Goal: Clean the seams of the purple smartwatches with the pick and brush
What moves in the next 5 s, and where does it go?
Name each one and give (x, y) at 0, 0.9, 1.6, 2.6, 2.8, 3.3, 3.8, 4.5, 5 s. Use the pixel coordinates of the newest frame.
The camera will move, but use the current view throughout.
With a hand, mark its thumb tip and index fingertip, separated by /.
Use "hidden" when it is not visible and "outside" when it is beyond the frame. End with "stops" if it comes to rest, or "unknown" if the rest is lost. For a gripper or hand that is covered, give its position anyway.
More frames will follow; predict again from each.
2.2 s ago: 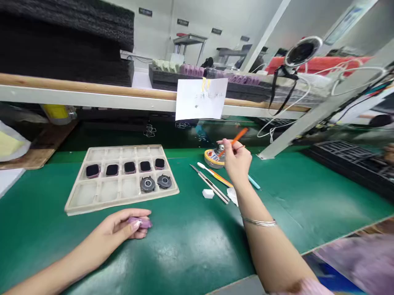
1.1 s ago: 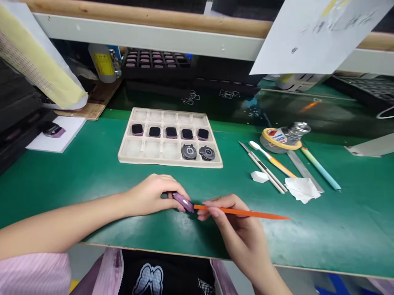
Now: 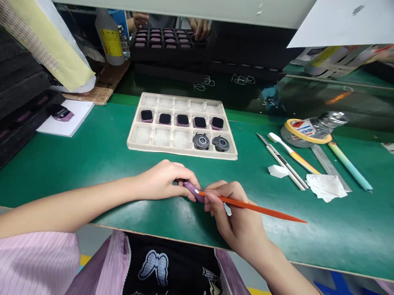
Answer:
orange plastic pick: (252, 207) (257, 220) (254, 208) (259, 217) (257, 212) (257, 212) (258, 217) stops

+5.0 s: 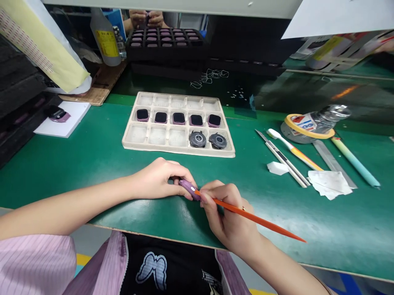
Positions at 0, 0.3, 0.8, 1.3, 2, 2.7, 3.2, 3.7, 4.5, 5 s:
orange plastic pick: (250, 216) (251, 215) (252, 219) (250, 211) (251, 199) (250, 202) (247, 191) (247, 189) (246, 189) (247, 204)
right hand: (203, 193)/(207, 204) (203, 193)/(208, 204) (203, 192)/(208, 203) (204, 192)/(208, 203) (204, 192)/(209, 199) (203, 191)/(210, 200) (206, 184)/(210, 196) (206, 184)/(211, 196) (203, 185)/(209, 194) (202, 190)/(210, 199)

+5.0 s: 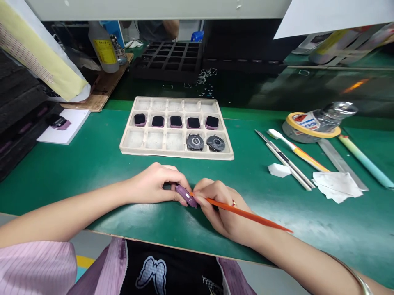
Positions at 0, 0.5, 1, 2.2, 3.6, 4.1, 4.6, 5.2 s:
orange plastic pick: (241, 212) (241, 218) (244, 196) (246, 213) (250, 209) (243, 198) (252, 192) (254, 173)
right hand: (197, 197)/(204, 207) (196, 203)/(199, 211) (207, 191)/(198, 190) (201, 202)/(205, 210) (205, 199)/(207, 207) (202, 195)/(209, 205) (215, 186)/(220, 203) (302, 154)/(299, 153)

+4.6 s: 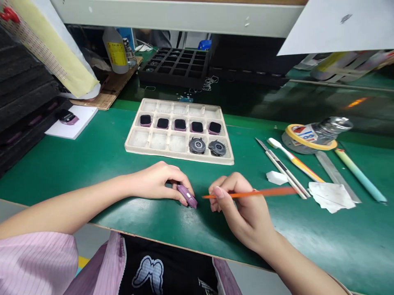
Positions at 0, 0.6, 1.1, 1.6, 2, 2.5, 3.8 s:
purple smartwatch: (187, 196) (185, 188) (184, 192) stops
orange plastic pick: (249, 194) (252, 178) hidden hidden hidden hidden (264, 177)
yellow and white toothbrush: (295, 159) (291, 154) (247, 177) (233, 167) (243, 160) (224, 173) (289, 163)
left hand: (186, 205)/(191, 200) (190, 196)/(193, 193) (187, 200)/(191, 196) stops
right hand: (215, 186)/(219, 202) (297, 162)/(295, 161) (218, 169)/(231, 187) (208, 164)/(221, 181) (212, 160)/(224, 180) (207, 165)/(219, 182) (250, 169)/(257, 171)

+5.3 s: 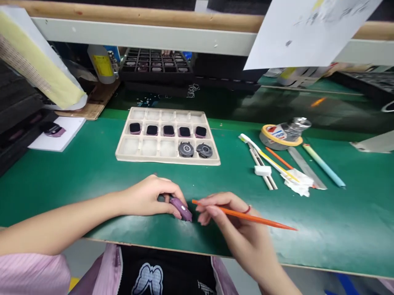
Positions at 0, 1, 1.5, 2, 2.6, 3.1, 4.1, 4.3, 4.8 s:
orange plastic pick: (244, 216) (243, 234) (241, 237) (237, 228) (241, 236) (238, 231) (238, 226) (239, 227) (237, 224)
right hand: (209, 204)/(201, 206) (199, 213)/(201, 224) (195, 212)/(199, 223) (195, 210)/(199, 222) (195, 211)/(199, 222) (196, 209)/(200, 220) (195, 210)/(199, 222) (196, 209)/(199, 220) (194, 209)/(198, 219)

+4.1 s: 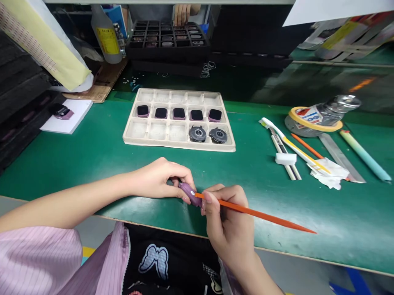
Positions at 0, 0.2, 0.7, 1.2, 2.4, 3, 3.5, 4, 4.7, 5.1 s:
orange plastic pick: (255, 213) (257, 215) (255, 211) (258, 227) (261, 233) (261, 223) (269, 237) (267, 240) (267, 249) (267, 235)
right hand: (206, 195)/(210, 207) (206, 194)/(209, 205) (204, 193)/(208, 204) (202, 198)/(207, 209) (203, 201)/(205, 206) (204, 197)/(208, 207) (211, 209)/(213, 216) (213, 209)/(212, 216) (209, 210)/(210, 215) (217, 205)/(214, 211)

